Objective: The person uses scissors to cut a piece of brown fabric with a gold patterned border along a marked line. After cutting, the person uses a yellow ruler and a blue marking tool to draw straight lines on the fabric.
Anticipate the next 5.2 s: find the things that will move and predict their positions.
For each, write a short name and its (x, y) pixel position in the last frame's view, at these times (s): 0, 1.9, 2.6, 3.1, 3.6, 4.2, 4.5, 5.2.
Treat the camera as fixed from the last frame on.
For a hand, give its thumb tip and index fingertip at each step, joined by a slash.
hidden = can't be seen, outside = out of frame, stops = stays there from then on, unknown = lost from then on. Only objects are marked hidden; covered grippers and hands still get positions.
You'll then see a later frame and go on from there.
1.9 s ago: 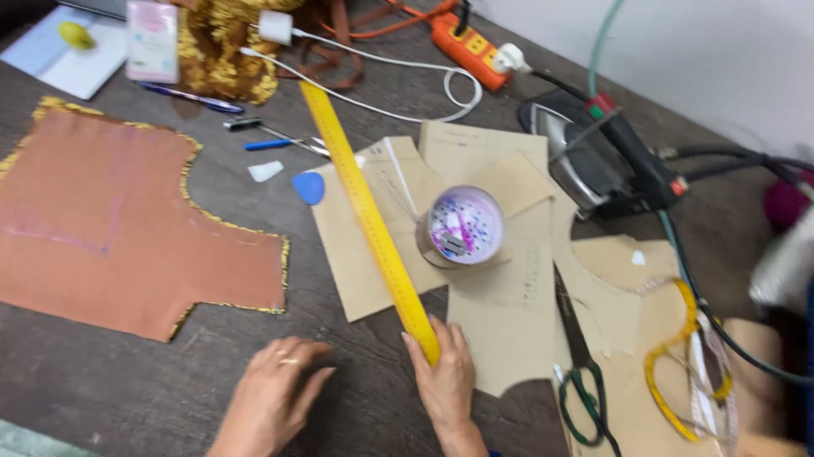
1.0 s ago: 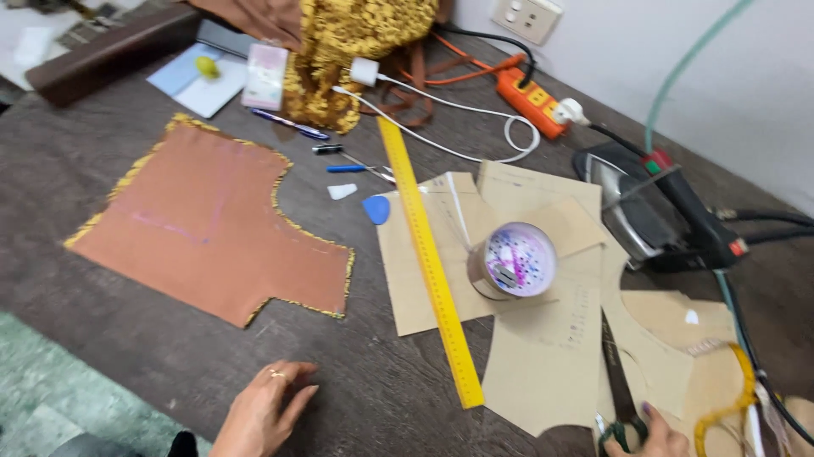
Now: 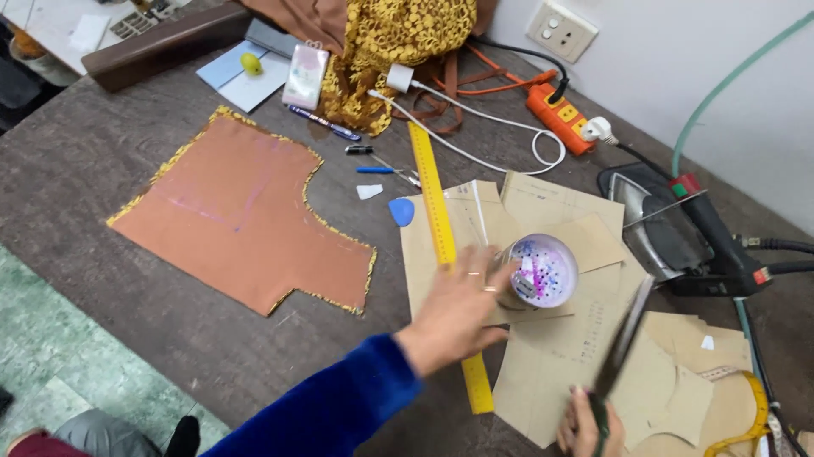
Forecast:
large green-handled scissors: (605, 378) hidden hidden (444, 280) (468, 282) (456, 282) (442, 271) (446, 272)
round tin of pins: (533, 273) hidden hidden (486, 120) stops
left hand: (502, 338)/(513, 262) (333, 346)/(344, 320) (326, 340)/(337, 315) (323, 331)/(335, 305) (354, 304)/(357, 276) (354, 303)/(354, 289) stops

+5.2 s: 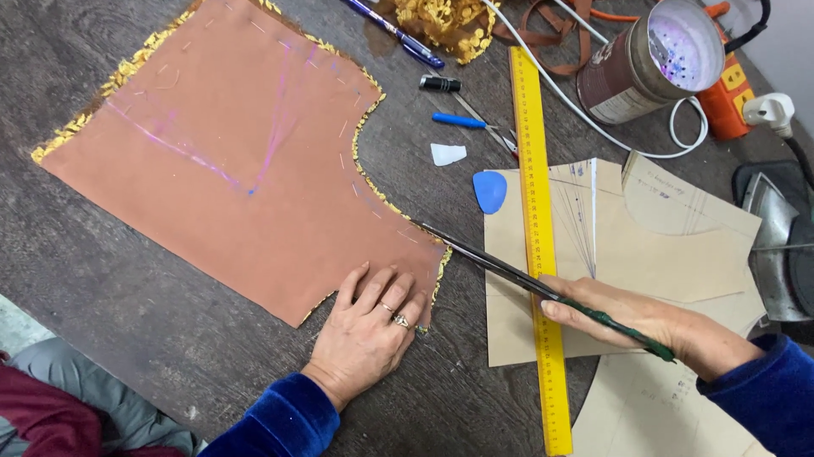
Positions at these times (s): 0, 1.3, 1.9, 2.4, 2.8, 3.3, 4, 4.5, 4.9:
large green-handled scissors: (541, 289) (534, 296) (536, 297) (534, 298) (531, 298) (529, 300) (519, 298) (520, 299) (527, 304)
right hand: (546, 311)/(531, 291) (536, 320)/(539, 326) (536, 321)/(532, 321) (533, 322)/(546, 330) (528, 320)/(545, 331) (528, 320)/(551, 335) (514, 320)/(534, 332) (510, 320)/(535, 336) (523, 325)/(546, 340)

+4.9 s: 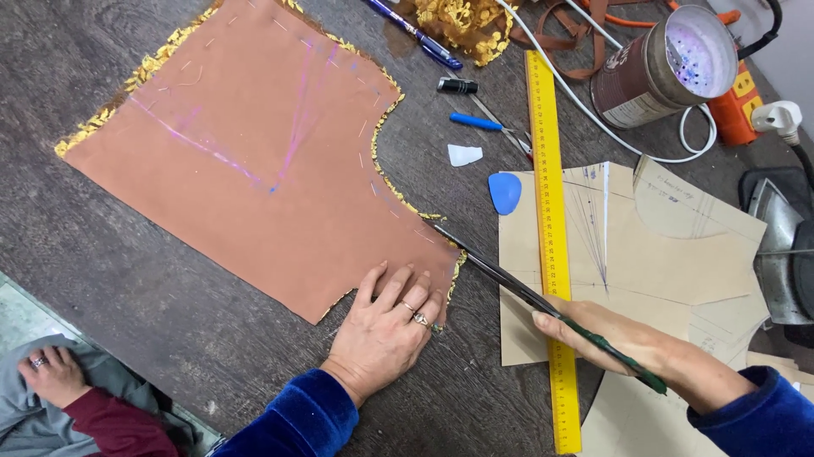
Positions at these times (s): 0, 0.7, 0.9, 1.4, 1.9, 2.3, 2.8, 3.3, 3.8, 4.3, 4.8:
large green-handled scissors: (539, 302) (514, 296) (514, 294) (509, 293) (511, 295) (511, 293) (507, 296) (516, 300) (500, 293) (494, 293) (490, 294)
left hand: (434, 317)/(436, 294) (410, 301)/(421, 268) (396, 256)/(405, 227) (385, 253)/(399, 227) (385, 259)/(398, 227) (382, 254)/(392, 231) stops
right hand: (536, 322)/(557, 337) (508, 314)/(526, 330) (506, 311)/(527, 328) (501, 310)/(517, 330) (500, 312)/(526, 336) (504, 295)/(518, 330) (495, 299)/(520, 336) (502, 301)/(524, 338) (486, 297)/(502, 325) (472, 292)/(485, 321) (473, 292)/(488, 330)

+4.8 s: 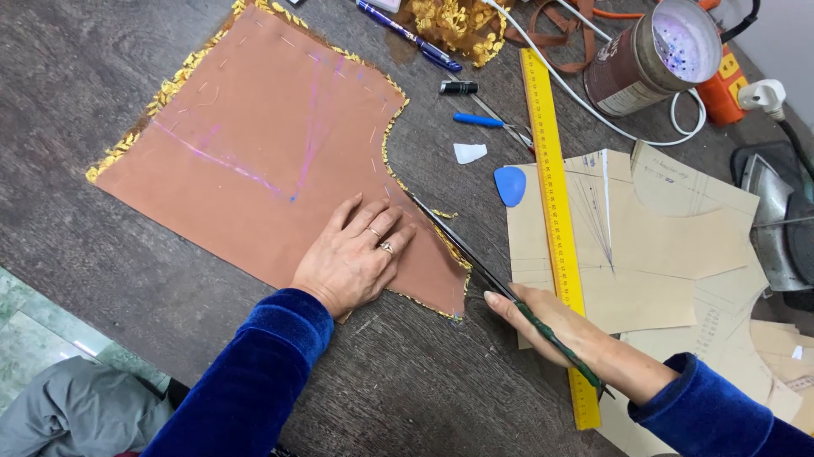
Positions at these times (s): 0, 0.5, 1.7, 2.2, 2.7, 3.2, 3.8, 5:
large green-handled scissors: (501, 287) (501, 292) (487, 287) (485, 288) (490, 288) (499, 292) (500, 293) (494, 289)
left hand: (397, 254)/(407, 231) (399, 254)/(408, 230) (398, 254)/(409, 229) (405, 256)/(414, 221) (402, 257)/(415, 221) (402, 259)/(413, 224) (400, 254)/(411, 222) (377, 220)/(391, 192)
right hand: (486, 286)/(502, 321) (488, 291)/(506, 328) (467, 287)/(485, 300) (468, 295)/(494, 324) (475, 297)/(492, 322) (486, 298)/(500, 325) (485, 301)/(500, 328) (481, 296)/(490, 323)

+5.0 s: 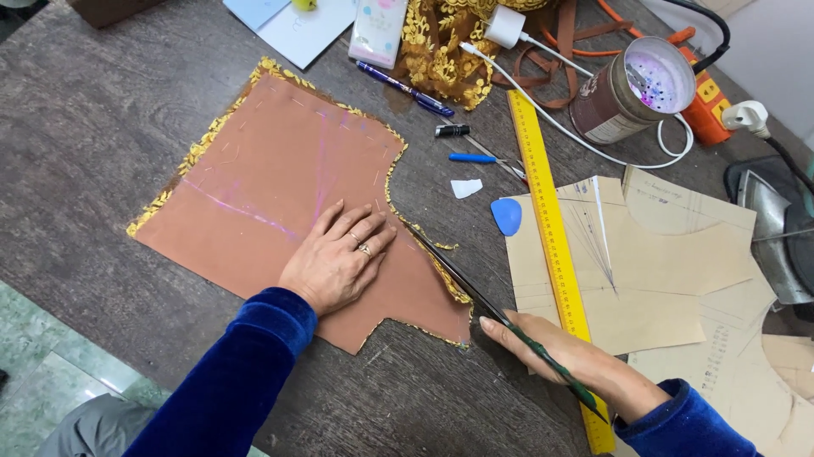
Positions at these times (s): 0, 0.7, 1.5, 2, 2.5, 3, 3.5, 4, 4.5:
large green-handled scissors: (496, 315) (488, 315) (487, 314) (482, 314) (475, 313) (467, 314) (467, 315) (470, 315) (461, 312)
right hand: (484, 323)/(495, 348) (474, 325)/(496, 341) (474, 319)/(496, 343) (461, 320)/(479, 332) (458, 318)/(479, 342) (454, 319)/(476, 345) (451, 317)/(471, 350) (460, 317)/(478, 351) (448, 313)/(469, 337)

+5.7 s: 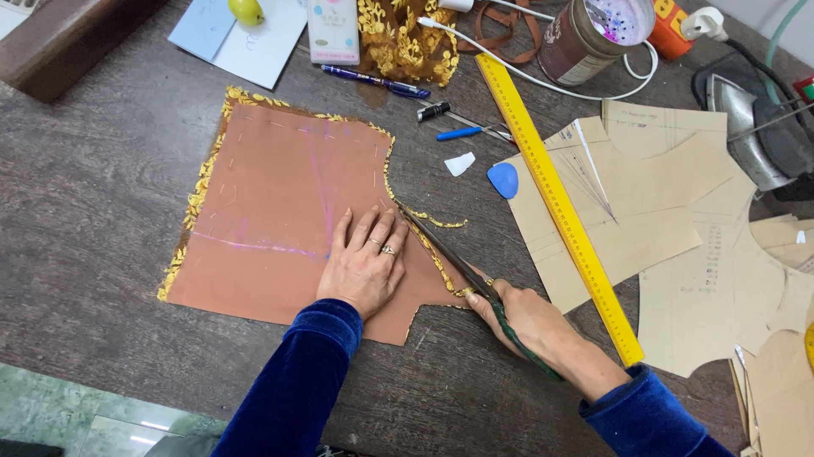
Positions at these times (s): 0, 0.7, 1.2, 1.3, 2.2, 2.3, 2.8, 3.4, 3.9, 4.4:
large green-handled scissors: (482, 287) (483, 288) (474, 288) (474, 288) (473, 289) (470, 288) (485, 286) (470, 291) (490, 280) (596, 259)
right hand: (473, 292)/(493, 309) (475, 293)/(493, 313) (465, 293)/(485, 302) (465, 293)/(487, 303) (465, 292)/(484, 315) (459, 288)/(480, 311) (461, 281)/(480, 314) (458, 290)/(474, 315) (468, 283)/(488, 302) (567, 270)/(594, 275)

